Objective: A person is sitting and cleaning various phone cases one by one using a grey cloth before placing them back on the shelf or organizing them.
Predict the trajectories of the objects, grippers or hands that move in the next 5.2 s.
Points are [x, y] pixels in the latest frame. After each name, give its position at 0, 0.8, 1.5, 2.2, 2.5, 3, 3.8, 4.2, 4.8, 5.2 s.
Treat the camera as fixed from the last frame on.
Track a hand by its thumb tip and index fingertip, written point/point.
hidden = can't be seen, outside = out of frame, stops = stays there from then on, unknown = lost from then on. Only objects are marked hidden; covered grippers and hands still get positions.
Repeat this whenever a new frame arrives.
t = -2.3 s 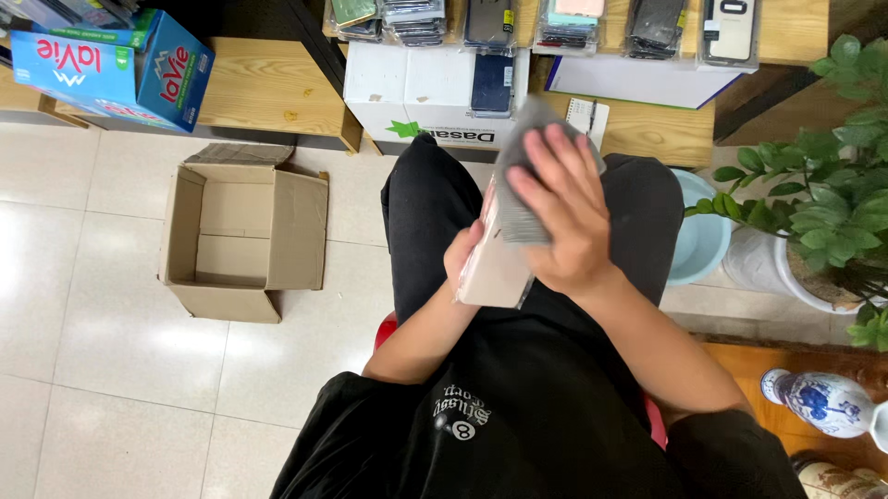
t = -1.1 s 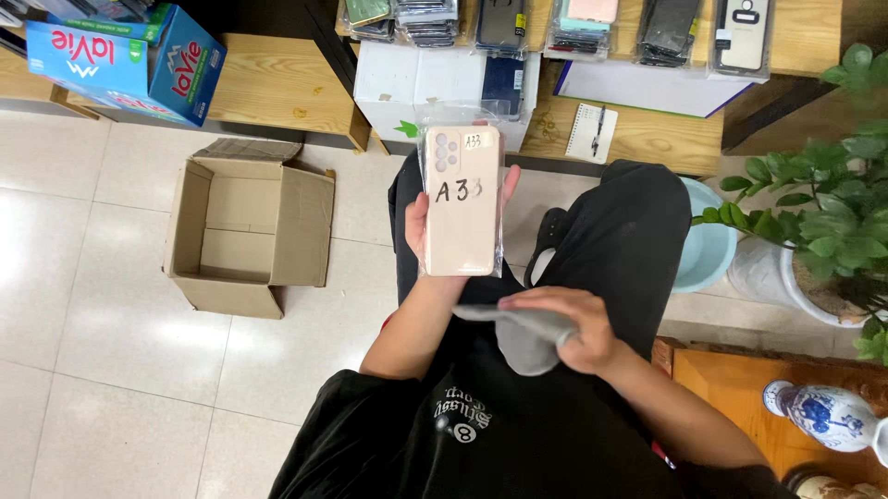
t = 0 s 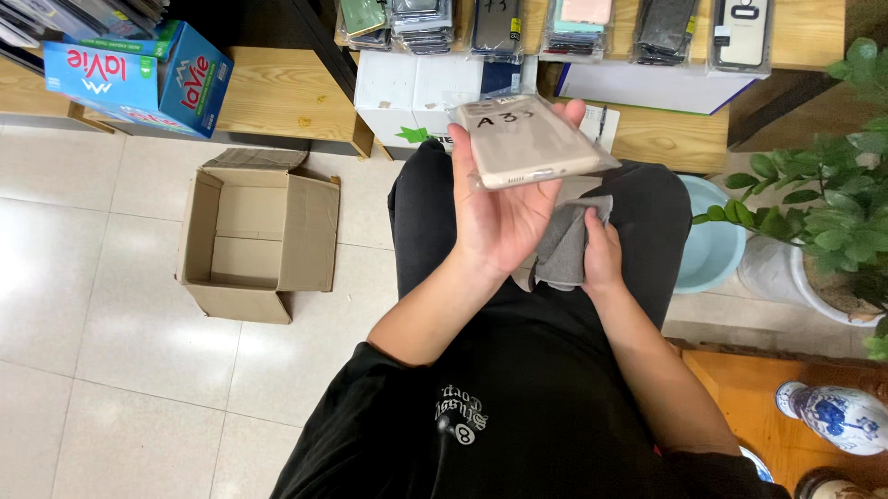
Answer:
pale pink phone case marked A33 in plastic sleeve: [524, 139] [509, 141] [541, 153] [499, 174] [520, 162] [515, 125] [522, 241] [504, 148] [467, 153] [491, 117]
grey cloth: [566, 243] [561, 246] [555, 249] [554, 265] [564, 258] [550, 249] [551, 142] [511, 246] [560, 186] [561, 170]
left hand: [450, 121]/[543, 100] [529, 143]/[457, 113] [586, 172]/[512, 90] [470, 258]/[524, 112] [484, 152]/[547, 140] [466, 121]/[528, 84] [521, 203]/[549, 186] [463, 145]/[525, 124] [436, 136]/[464, 128] [483, 108]/[471, 106]
right hand: [595, 211]/[577, 210] [585, 215]/[572, 216] [579, 217]/[569, 208] [572, 213]/[558, 211] [573, 220]/[557, 224] [569, 218]/[555, 216] [515, 184]/[508, 147] [506, 290]/[477, 257] [582, 167]/[577, 183] [585, 144]/[578, 149]

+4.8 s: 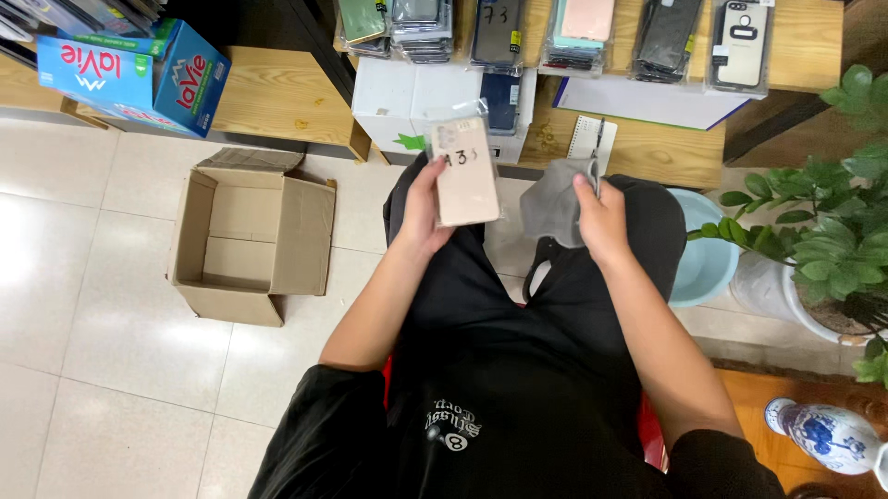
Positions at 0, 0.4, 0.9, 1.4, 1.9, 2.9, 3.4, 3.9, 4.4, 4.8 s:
pale pink phone case marked A33 in plastic sleeve: [465, 169] [490, 130] [496, 104] [497, 98] stops
grey cloth: [558, 202] [559, 186] [544, 194] [545, 189] [535, 138] [522, 150] [542, 135] [544, 135] [560, 144] [572, 192]
green phone case with gold trim in plastic sleeve: [362, 19] [362, 19] [362, 19] [362, 19] [362, 19] [362, 19] [362, 19] [342, 24] [372, 106] [483, 156]
left hand: [435, 151]/[463, 143] [483, 120]/[471, 116] [486, 82]/[477, 85] [483, 96]/[460, 93] [523, 117]/[511, 120] [516, 113]/[506, 112] [422, 63]/[421, 64] [330, 47]/[333, 58] [368, 140]/[361, 106] [459, 202]/[461, 137]
right hand: [580, 184]/[575, 200] [584, 162]/[577, 165] [568, 175]/[558, 187] [565, 174]/[560, 190] [556, 118]/[566, 109] [542, 154]/[535, 130] [564, 121]/[550, 119] [562, 119]/[557, 115] [577, 131]/[580, 125] [598, 185]/[600, 174]

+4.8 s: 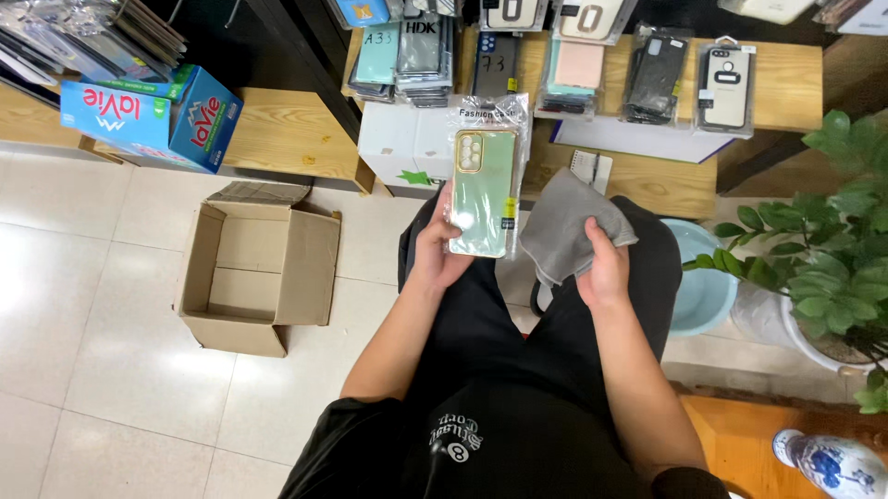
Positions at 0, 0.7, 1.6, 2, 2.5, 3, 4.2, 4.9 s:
grey cloth: [569, 225] [616, 239] [535, 272] [514, 310] [508, 347] [621, 258] [506, 328] [611, 278]
green phone case with gold trim in plastic sleeve: [483, 191] [524, 245] [544, 213] [530, 244] [515, 242] [533, 258] [515, 251] [507, 244]
left hand: [461, 236]/[462, 174] [493, 237]/[529, 225] [481, 244]/[535, 236] [468, 239]/[533, 239] [482, 234]/[531, 230] [505, 250]/[523, 216] [468, 241]/[528, 242] [491, 261]/[485, 201]
right hand: [594, 218]/[595, 207] [614, 257]/[608, 250] [498, 301]/[493, 267] [485, 340]/[479, 306] [500, 369]/[481, 351] [638, 261]/[647, 253] [483, 351]/[464, 333] [632, 266]/[630, 251]

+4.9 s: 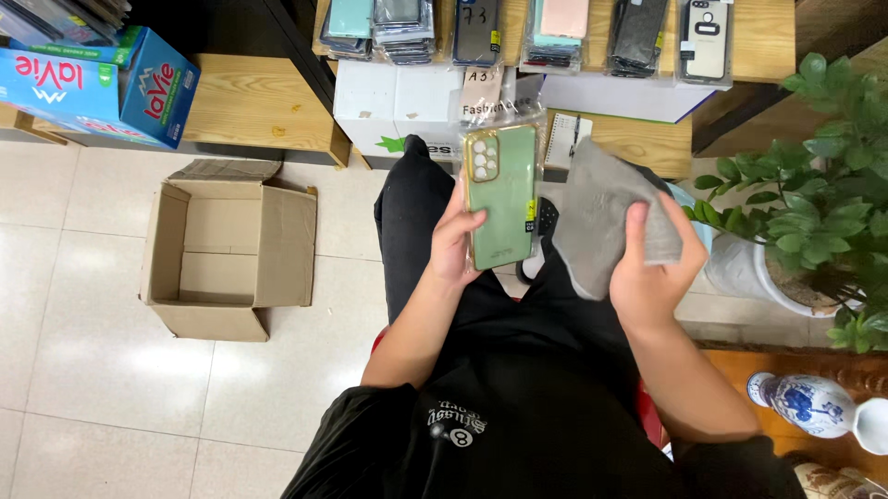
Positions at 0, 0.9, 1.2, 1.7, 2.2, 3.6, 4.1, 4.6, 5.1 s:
grey cloth: [610, 219] [531, 259] [523, 277] [564, 242] [530, 183] [509, 294] [622, 228] [532, 244] [554, 224]
green phone case with gold trim in plastic sleeve: [501, 195] [491, 196] [478, 188] [478, 181] [513, 259] [480, 192] [529, 250] [507, 323] [527, 289]
left hand: [485, 214]/[475, 153] [476, 212]/[468, 152] [464, 202]/[451, 147] [460, 195]/[447, 148] [512, 242]/[507, 175] [457, 198]/[464, 149] [503, 244]/[517, 191] [522, 280]/[540, 214] [523, 278]/[549, 209]
right hand: [632, 205]/[629, 191] [524, 264]/[526, 240] [517, 287]/[520, 260] [579, 240]/[580, 229] [521, 199]/[528, 165] [518, 314]/[499, 308] [651, 228]/[653, 224] [499, 292]/[490, 250] [542, 242]/[537, 214]

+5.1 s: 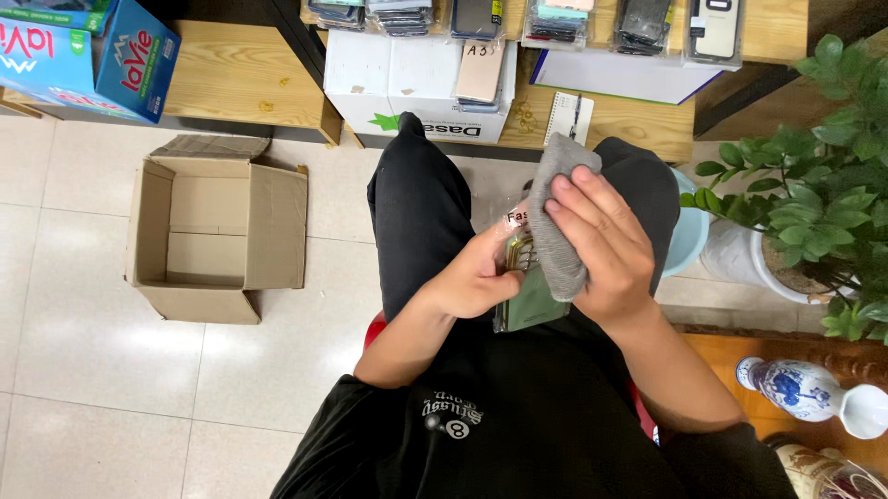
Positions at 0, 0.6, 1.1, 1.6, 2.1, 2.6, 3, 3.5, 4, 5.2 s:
grey cloth: [561, 215] [614, 194] [542, 221] [598, 200] [595, 241] [600, 251] [595, 258] [604, 258] [600, 262] [592, 263]
green phone case with gold trim in plastic sleeve: [529, 280] [529, 258] [527, 306] [533, 274] [524, 254] [529, 269] [523, 270] [534, 276] [530, 273] [524, 275]
left hand: [524, 268]/[553, 198] [517, 258]/[534, 159] [524, 266]/[548, 228] [537, 277]/[553, 182] [505, 197]/[521, 166] [511, 206]/[505, 202] [495, 190]/[504, 210] [506, 213]/[506, 213] [501, 202]/[502, 200] [490, 188]/[494, 214]
right hand: [547, 234]/[543, 204] [640, 193]/[635, 179] [513, 264]/[501, 225] [605, 191]/[602, 174] [600, 205]/[602, 204] [560, 235]/[574, 242] [556, 238]/[569, 249] [568, 242]/[582, 249] [563, 244]/[577, 249] [555, 249]/[568, 254]

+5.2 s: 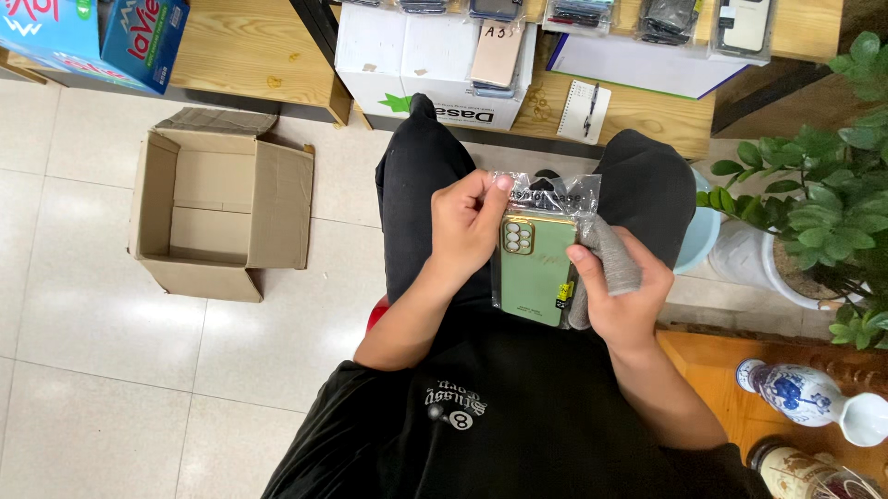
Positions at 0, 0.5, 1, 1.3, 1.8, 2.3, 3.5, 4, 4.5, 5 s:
grey cloth: [606, 261] [614, 257] [649, 245] [646, 227] [640, 199] [552, 206] [567, 246] [549, 218] [505, 240] [532, 184]
green phone case with gold trim in plastic sleeve: [536, 269] [542, 270] [565, 261] [562, 241] [537, 238] [530, 295] [499, 235] [509, 192] [520, 151] [549, 111]
left hand: [506, 178]/[508, 205] [494, 173]/[504, 167] [476, 150]/[482, 194] [539, 175]/[547, 172] [525, 178]/[539, 141] [539, 244]/[552, 223] [472, 186]/[457, 108] [499, 194]/[515, 131] [464, 166]/[519, 152] [514, 202]/[541, 164]
right hand: [569, 244]/[582, 250] [579, 240]/[593, 244] [610, 224]/[622, 223] [608, 204]/[620, 207] [657, 194]/[664, 190] [521, 250]/[517, 208] [544, 239]/[540, 221] [558, 223]/[568, 194] [499, 297]/[487, 246] [493, 247]/[483, 195]

